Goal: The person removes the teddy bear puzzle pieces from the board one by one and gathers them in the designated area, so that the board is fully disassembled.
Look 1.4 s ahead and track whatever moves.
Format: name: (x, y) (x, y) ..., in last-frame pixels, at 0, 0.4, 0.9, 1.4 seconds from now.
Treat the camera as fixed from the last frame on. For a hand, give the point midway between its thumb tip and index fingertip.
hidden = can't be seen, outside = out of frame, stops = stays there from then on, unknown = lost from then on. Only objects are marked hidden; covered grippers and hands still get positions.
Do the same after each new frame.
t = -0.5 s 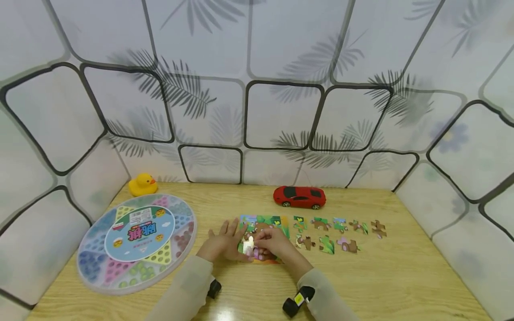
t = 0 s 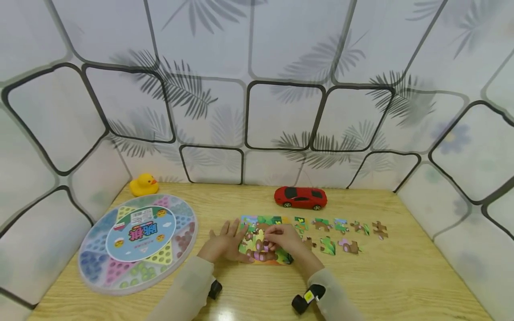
teddy bear jigsaw puzzle piece: (260, 243) (296, 235) (344, 238) (373, 243)
right hand: (263, 235) (297, 226) (346, 229) (375, 240)

